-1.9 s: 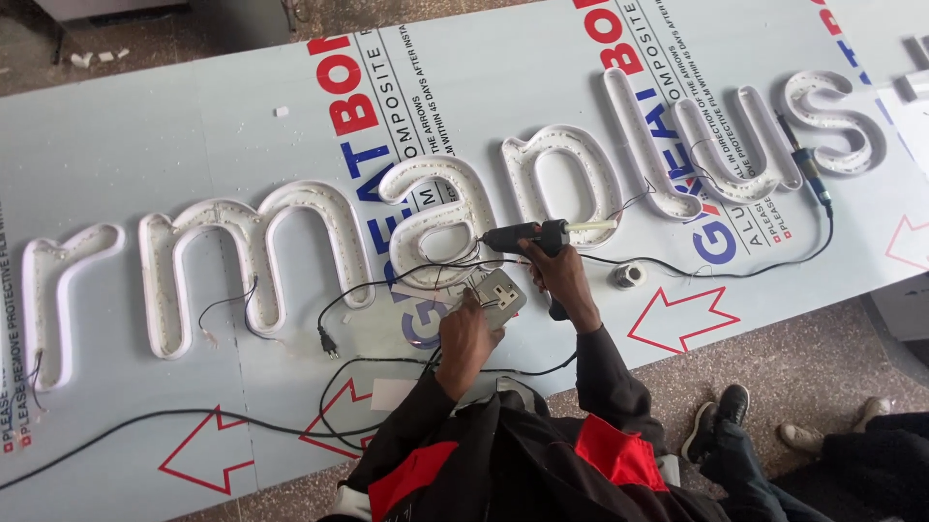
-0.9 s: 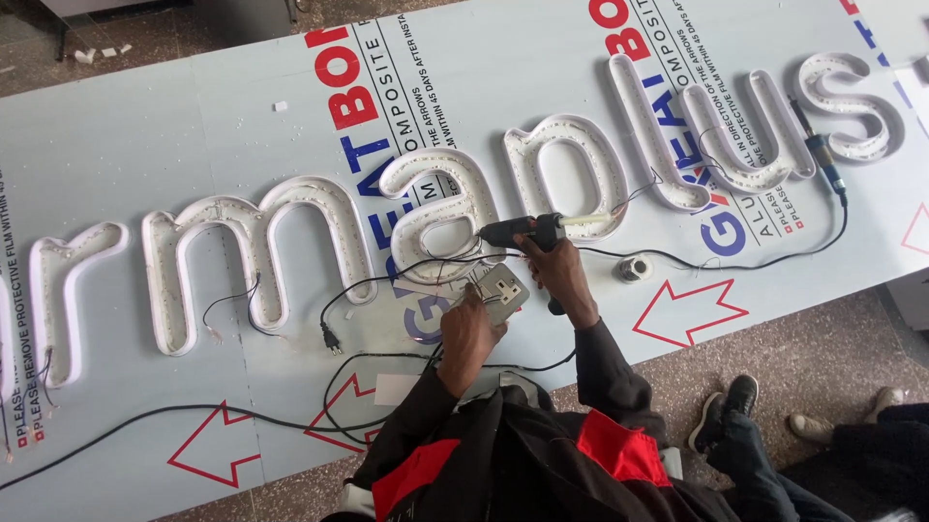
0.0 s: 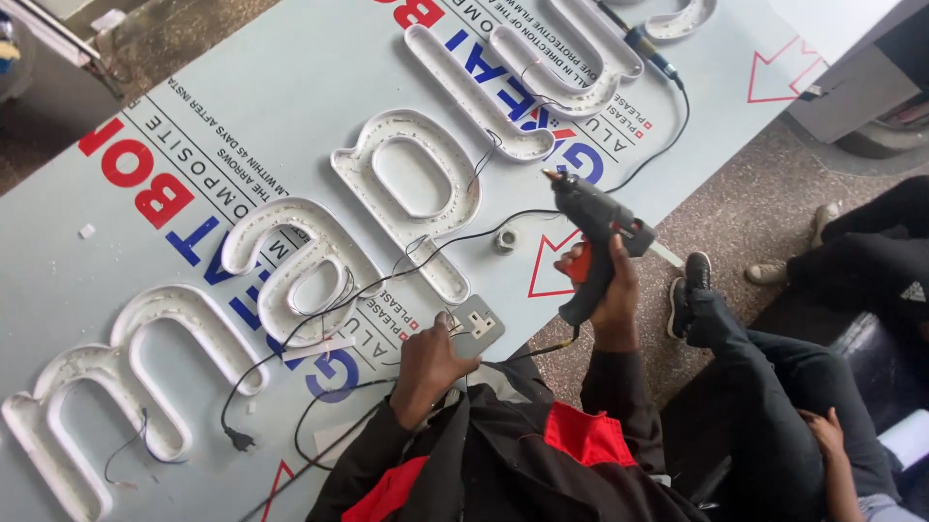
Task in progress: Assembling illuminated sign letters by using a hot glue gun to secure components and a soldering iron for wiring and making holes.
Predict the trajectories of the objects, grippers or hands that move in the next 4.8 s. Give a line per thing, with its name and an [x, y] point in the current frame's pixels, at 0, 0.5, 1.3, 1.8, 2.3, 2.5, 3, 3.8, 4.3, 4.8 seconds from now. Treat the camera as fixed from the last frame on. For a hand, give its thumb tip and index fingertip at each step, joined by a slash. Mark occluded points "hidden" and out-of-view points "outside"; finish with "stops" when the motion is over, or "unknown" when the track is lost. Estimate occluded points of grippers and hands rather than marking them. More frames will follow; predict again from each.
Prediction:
black hot glue gun: [598, 222] [547, 185] [469, 206] [469, 201] [467, 202] [466, 203] [471, 201] [497, 190] [637, 152] [637, 166]
loose bundle of thin wire: hidden hidden [415, 246] [414, 244] [415, 243] [416, 243] [416, 243] [411, 244] [464, 202] [546, 78]
left hand: [480, 361]/[442, 317] [483, 356]/[439, 319] [421, 250]/[408, 248] [416, 252]/[411, 248] [417, 247]/[413, 243] [418, 246]/[415, 245] [420, 248]/[411, 248] [418, 244]/[410, 246] [479, 194]/[485, 213] [588, 65]/[580, 78]
right hand: [618, 234]/[584, 233] [533, 201]/[529, 190] [460, 219]/[479, 219] [461, 213]/[479, 216] [459, 213]/[477, 217] [459, 215]/[477, 218] [463, 210]/[484, 221] [489, 200]/[505, 214] [645, 164]/[620, 157] [639, 172]/[623, 166]

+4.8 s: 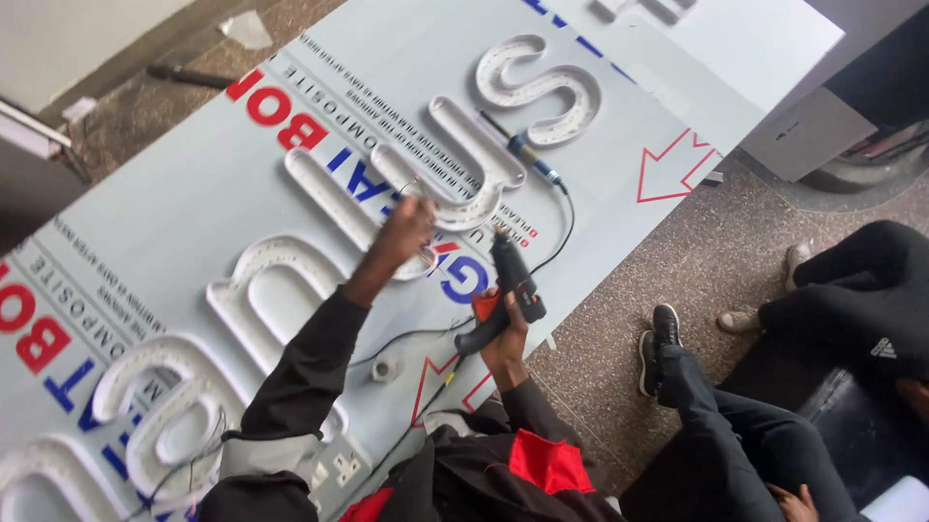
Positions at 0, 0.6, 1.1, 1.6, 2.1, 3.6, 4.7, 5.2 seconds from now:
black hot glue gun: [512, 283] [510, 289] [474, 269] [398, 263] [330, 257] [343, 259] stops
loose bundle of thin wire: [421, 194] [572, 29] [567, 35] stops
left hand: [431, 202]/[432, 210] [603, 25]/outside [453, 182]/[434, 170] [429, 323]/[396, 307] [353, 267]/[362, 285] [360, 263]/[332, 274] [357, 257]/[324, 268] [359, 258]/[328, 267]
right hand: [513, 291]/[500, 282] [504, 300]/[488, 299] [460, 283]/[451, 269] [389, 287]/[384, 290] [407, 276]/[405, 266] [412, 313]/[405, 312] [422, 308]/[415, 309] [422, 309]/[415, 309]

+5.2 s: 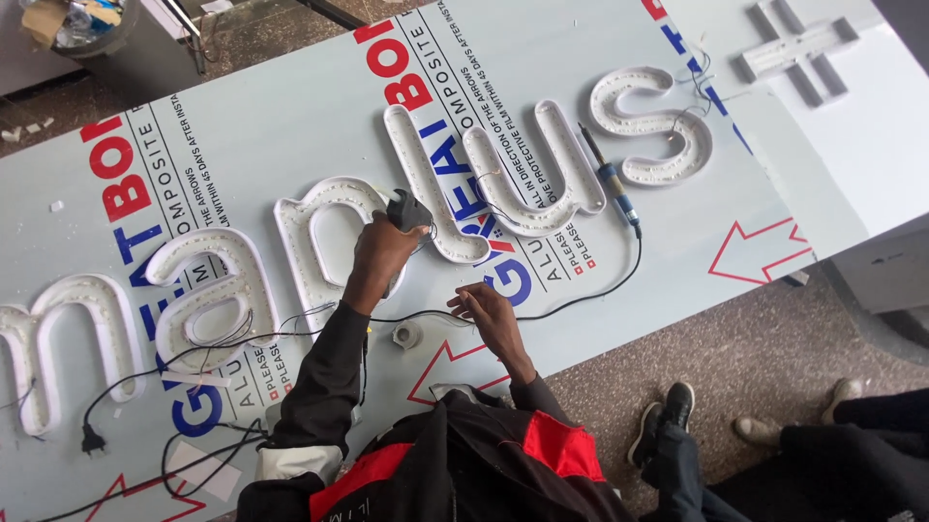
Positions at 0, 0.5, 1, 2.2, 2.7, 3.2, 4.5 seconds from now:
black hot glue gun: [408, 215] [402, 220] [483, 221] stops
left hand: [419, 225]/[387, 223] [416, 228]/[381, 229] [504, 229]/[487, 257] [506, 222]/[479, 220] [498, 228]/[486, 231] [508, 219]/[493, 237] [499, 225]/[485, 223]
right hand: [460, 294]/[453, 292] [462, 292]/[456, 291] [473, 288]/[466, 291] [489, 288]/[478, 292] stops

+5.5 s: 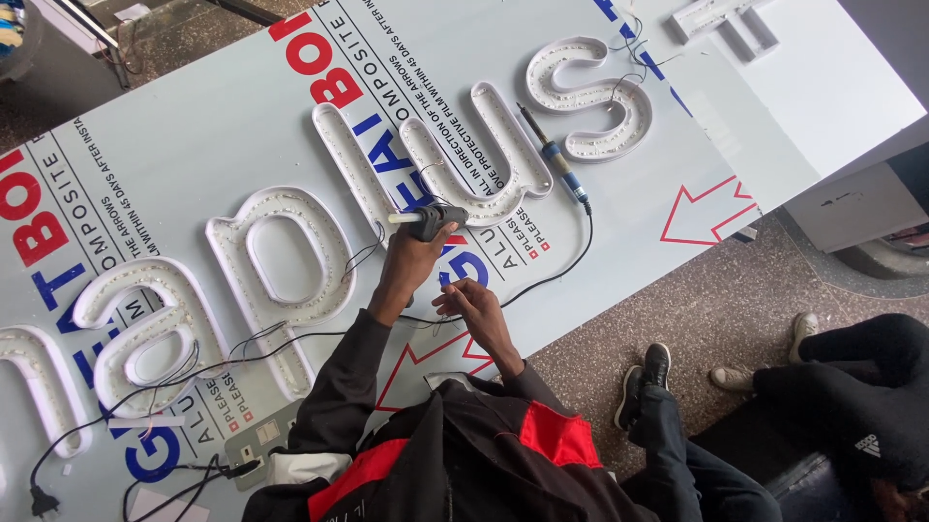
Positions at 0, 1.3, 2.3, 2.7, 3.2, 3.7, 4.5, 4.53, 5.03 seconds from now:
black hot glue gun: [436, 220] [429, 219] [434, 218] [435, 222] [434, 221] [429, 226] [268, 231] [264, 234] [244, 168]
grey double power socket box: [263, 445] [263, 445] [263, 445] [263, 445] [263, 445] [263, 445] [285, 438] [291, 438] [173, 491]
left hand: [454, 221]/[444, 230] [455, 220]/[433, 227] [454, 219]/[437, 228] [451, 221]/[431, 229] [452, 225]/[433, 226] [444, 232]/[448, 247] [307, 471]/[258, 414] [307, 463]/[265, 411] [192, 516]/[133, 470]
right hand: [449, 287]/[439, 292] [453, 286]/[444, 292] [453, 291]/[443, 296] [457, 292]/[446, 296] [461, 295]/[450, 298] [447, 303]/[438, 302] [266, 275]/[257, 276] [262, 278]/[254, 278] [203, 216]/[191, 214]

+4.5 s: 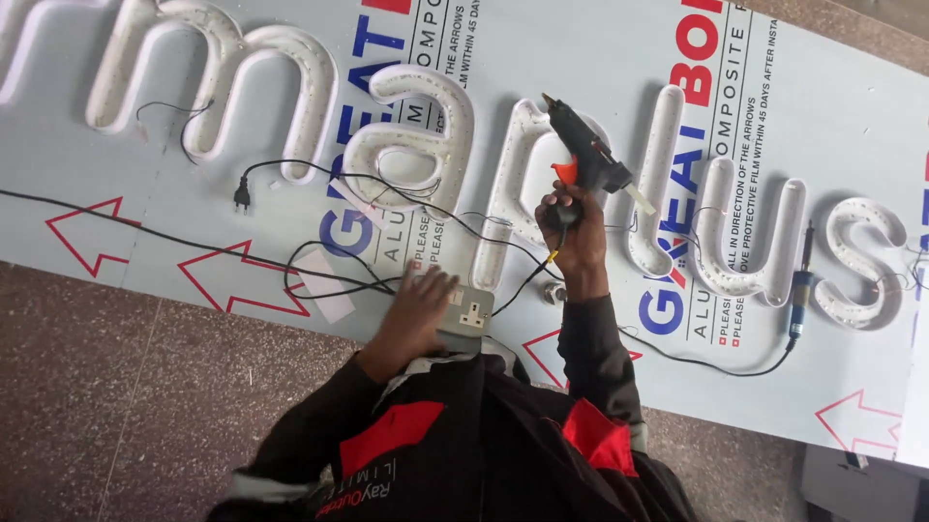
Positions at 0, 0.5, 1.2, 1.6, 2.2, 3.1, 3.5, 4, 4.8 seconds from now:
black hot glue gun: [585, 154] [652, 103] [642, 166] [650, 185] stops
grey double power socket box: [454, 310] [402, 286] [431, 293] stops
black two-pin plug with cord: [242, 194] [242, 194] [242, 194] [242, 194] [242, 194] [242, 194] [249, 187] [298, 234] [469, 313]
left hand: [443, 337]/[454, 275] [377, 309]/[409, 252] [420, 316]/[441, 266] [412, 318]/[449, 259] [412, 307]/[444, 266] [308, 220]/[290, 198] [259, 182]/[245, 181] [302, 233]/[312, 234] [288, 179]/[263, 145]
right hand: [571, 188]/[558, 182] [604, 114]/[597, 104] [593, 163]/[596, 170] [623, 197]/[603, 192] [666, 287]/[661, 283] [398, 236]/[397, 236] [356, 231]/[361, 227] [304, 225]/[309, 222] [483, 282]/[466, 304]

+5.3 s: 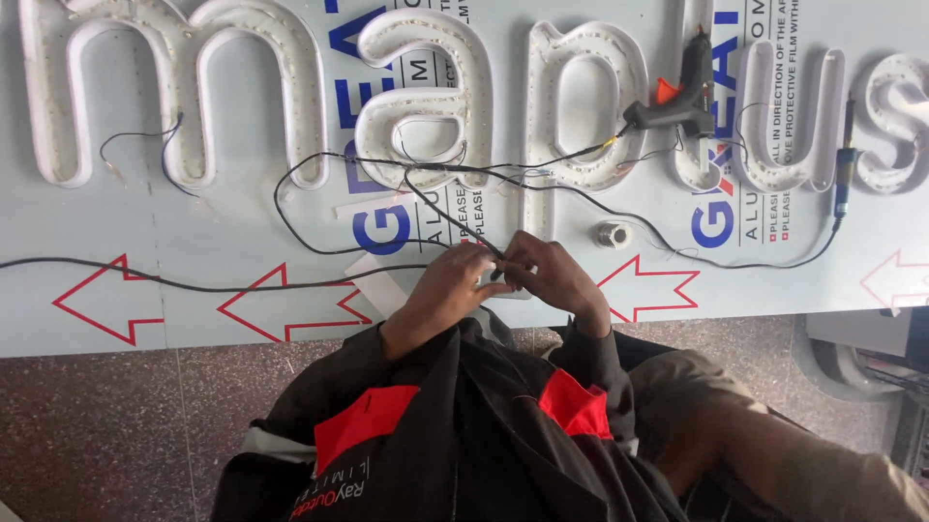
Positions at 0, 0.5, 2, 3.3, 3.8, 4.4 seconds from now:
grey double power socket box: [491, 278] [496, 277] [496, 267] [483, 257] [478, 263] [476, 256]
black two-pin plug with cord: [502, 268] [539, 268] [517, 270] [505, 266] [513, 274] [525, 276]
left hand: [507, 286]/[496, 261] [534, 277]/[528, 263] [517, 287]/[522, 273] [504, 278]/[507, 235] [511, 290]/[513, 254] [519, 279]/[518, 270]
right hand: [501, 270]/[508, 264] [541, 277]/[546, 271] [531, 285]/[534, 287] [508, 281]/[521, 280] [509, 280]/[525, 284] [510, 291]/[524, 281]

